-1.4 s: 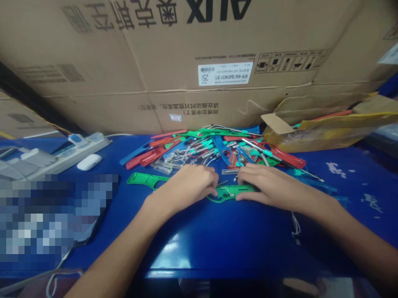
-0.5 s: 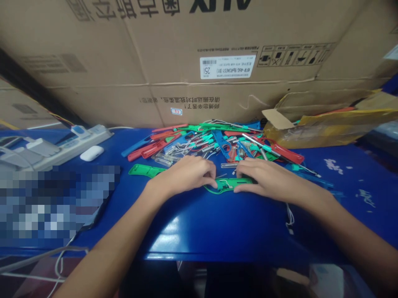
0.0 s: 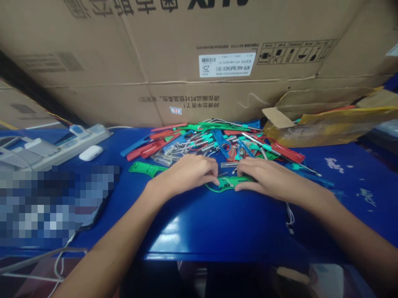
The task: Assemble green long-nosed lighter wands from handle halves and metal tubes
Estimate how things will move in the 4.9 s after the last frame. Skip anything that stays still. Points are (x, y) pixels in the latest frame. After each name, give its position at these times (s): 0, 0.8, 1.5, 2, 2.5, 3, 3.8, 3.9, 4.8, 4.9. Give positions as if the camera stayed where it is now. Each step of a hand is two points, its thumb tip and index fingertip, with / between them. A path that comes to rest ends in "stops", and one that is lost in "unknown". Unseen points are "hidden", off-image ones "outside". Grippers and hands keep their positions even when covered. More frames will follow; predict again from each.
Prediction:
right hand: (234, 189)/(239, 180) (234, 189)/(239, 179) (235, 188)/(237, 179) (235, 188)/(237, 181) (231, 185)/(235, 183) (228, 183)/(233, 182) (230, 183)/(227, 184) (230, 183)/(228, 183) (228, 183)/(232, 184) (228, 183)/(231, 184)

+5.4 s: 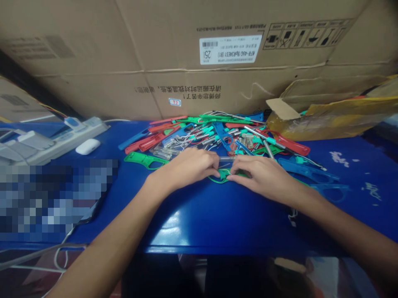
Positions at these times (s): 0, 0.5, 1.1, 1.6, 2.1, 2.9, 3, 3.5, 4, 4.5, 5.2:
left hand: (217, 173)/(213, 173) (217, 174)/(213, 173) (219, 174)/(215, 173) (220, 172)/(217, 173) (216, 166)/(219, 172) (218, 166)/(221, 172) (218, 167)/(221, 173) (215, 165)/(220, 174) (217, 170)/(222, 173) (222, 171)/(218, 170) (223, 172)/(219, 169)
right hand: (229, 176)/(231, 177) (228, 176)/(231, 177) (233, 174)/(232, 179) (234, 174)/(225, 172) (234, 175)/(224, 169) (234, 175)/(225, 168) (234, 175)/(224, 169) (235, 175)/(221, 171) (234, 174)/(227, 170) (234, 174)/(234, 173) (234, 178)/(239, 178)

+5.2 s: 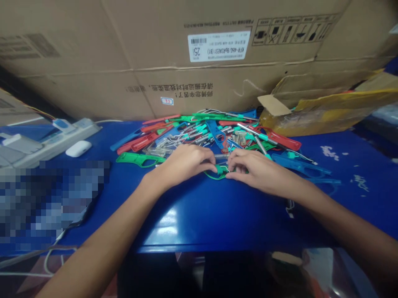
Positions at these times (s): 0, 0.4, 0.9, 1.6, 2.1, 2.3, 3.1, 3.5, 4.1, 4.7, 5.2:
left hand: (216, 170)/(212, 167) (215, 170)/(212, 168) (215, 170)/(212, 167) (215, 169)/(211, 171) (217, 167)/(214, 170) (217, 168)/(215, 170) (218, 168)/(216, 171) (217, 169)/(214, 172) (208, 163)/(214, 173) stops
right hand: (227, 175)/(232, 175) (227, 173)/(231, 175) (224, 172)/(229, 175) (223, 172)/(229, 173) (228, 171)/(229, 172) (229, 171)/(229, 171) (227, 171)/(230, 175) (226, 172)/(229, 171) (227, 174)/(219, 169) (226, 173)/(220, 169) (226, 172)/(224, 171)

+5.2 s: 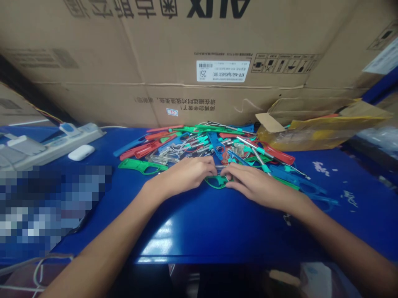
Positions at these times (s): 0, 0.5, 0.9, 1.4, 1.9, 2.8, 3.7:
green lighter handle half: (225, 181) (225, 181) (225, 181) (225, 181) (223, 181) (228, 187) (232, 189)
left hand: (208, 172)/(215, 179) (208, 172)/(215, 179) (208, 172)/(215, 180) (206, 181)/(216, 178) (201, 177)/(201, 178) (200, 185)/(200, 184) (216, 185)/(212, 175)
right hand: (227, 183)/(224, 181) (227, 182)/(224, 181) (227, 182)/(224, 181) (227, 185)/(219, 179) (228, 185)/(218, 181) (224, 171)/(221, 172) (224, 174)/(219, 172)

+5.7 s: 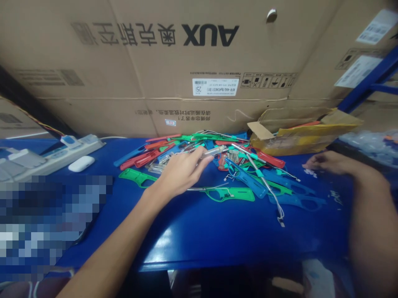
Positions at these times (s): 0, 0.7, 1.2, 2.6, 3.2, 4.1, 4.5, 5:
clear plastic fuel tank: (212, 152) (212, 152) (216, 153) (225, 164) stops
small white plastic lever: hidden (308, 167) hidden (234, 161) (231, 163) stops
left hand: (210, 158)/(202, 164) (209, 159)/(202, 164) (213, 161)/(215, 154) (226, 170)/(229, 162) (223, 166)/(225, 161) (224, 166)/(227, 161) stops

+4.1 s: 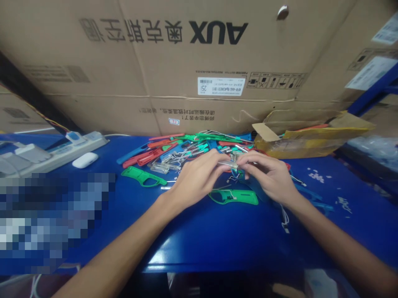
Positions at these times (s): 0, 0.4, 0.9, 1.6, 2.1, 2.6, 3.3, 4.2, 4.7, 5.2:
clear plastic fuel tank: (228, 164) (228, 164) (228, 165) (227, 164) (237, 166) (236, 166) (236, 165) (251, 168) (246, 180) (243, 182)
left hand: (228, 167)/(231, 163) (228, 168)/(231, 164) (231, 168)/(230, 164) (228, 167)/(230, 163) (232, 167)/(228, 184) (232, 169)/(227, 182) (228, 167)/(228, 178) (230, 186)/(228, 185) (227, 183)/(226, 184) (227, 182)/(226, 184)
right hand: (241, 165)/(238, 168) (241, 166)/(243, 162) (247, 169)/(255, 185) (250, 160)/(260, 171) (234, 172)/(232, 164) (239, 168)/(234, 161) (233, 172)/(230, 157) (244, 174)/(243, 171) (241, 189)/(238, 185) (237, 189)/(237, 186)

